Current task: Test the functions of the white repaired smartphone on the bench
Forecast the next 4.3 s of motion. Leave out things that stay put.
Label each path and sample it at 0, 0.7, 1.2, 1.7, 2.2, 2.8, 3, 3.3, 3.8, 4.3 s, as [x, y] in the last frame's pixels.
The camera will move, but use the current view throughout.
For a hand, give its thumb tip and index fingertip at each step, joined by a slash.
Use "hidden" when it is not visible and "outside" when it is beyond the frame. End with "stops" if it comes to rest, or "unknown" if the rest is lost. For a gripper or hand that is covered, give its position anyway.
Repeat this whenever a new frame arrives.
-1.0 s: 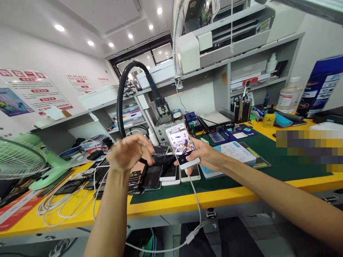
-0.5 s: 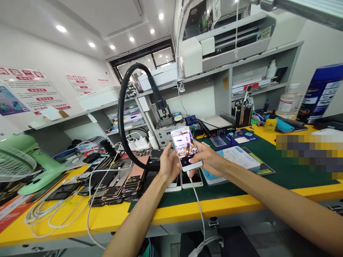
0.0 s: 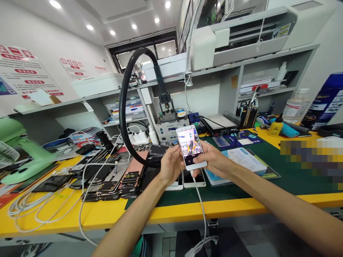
left hand: [178, 144]/[195, 145] [176, 142]/[196, 149] [188, 162]/[193, 149] [201, 161]/[194, 147] [189, 161]/[193, 151] [181, 151]/[194, 146] [181, 150]/[196, 146] [181, 150]/[195, 146] [184, 151]/[193, 144] [184, 148]/[194, 146]
right hand: [193, 161]/[186, 143] [195, 161]/[185, 143] [197, 160]/[185, 143] [195, 147]/[183, 144] [194, 141]/[183, 146] [193, 152]/[185, 146] [194, 164]/[186, 149] [196, 163]/[187, 149] [193, 160]/[189, 150] [194, 159]/[188, 150]

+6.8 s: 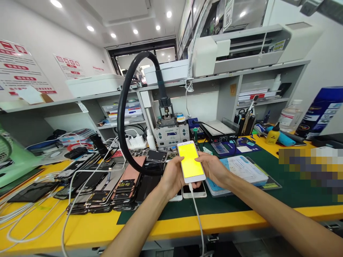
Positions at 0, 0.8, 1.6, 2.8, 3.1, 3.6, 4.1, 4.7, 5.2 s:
left hand: [186, 157]/[195, 155] [182, 151]/[198, 155] [193, 159]/[194, 158] [183, 151]/[198, 155] [189, 156]/[197, 157] [192, 159]/[195, 158] [182, 152]/[197, 154] stops
right hand: [195, 160]/[186, 153] [191, 159]/[187, 155] [195, 165]/[186, 154] [187, 162]/[187, 158] [192, 167]/[187, 156] [196, 164]/[186, 154] [195, 163]/[186, 154] [192, 165]/[187, 156] [193, 155]/[187, 155]

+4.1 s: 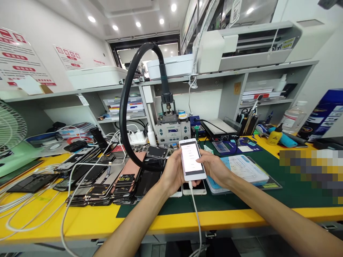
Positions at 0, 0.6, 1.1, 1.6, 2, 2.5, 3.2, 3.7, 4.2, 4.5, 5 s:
right hand: [196, 160]/[187, 151] [193, 163]/[188, 153] [194, 152]/[188, 152] [192, 154]/[187, 152] [192, 157]/[188, 152] [194, 160]/[187, 151] [197, 147]/[188, 151] [199, 145]/[188, 147] [198, 146]/[188, 147] [197, 147]/[187, 149] [196, 152]/[187, 149]

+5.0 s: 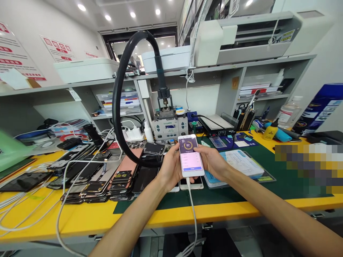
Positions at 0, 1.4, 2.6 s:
right hand: [193, 148]/[185, 145] [194, 146]/[185, 147] [191, 155]/[185, 147]

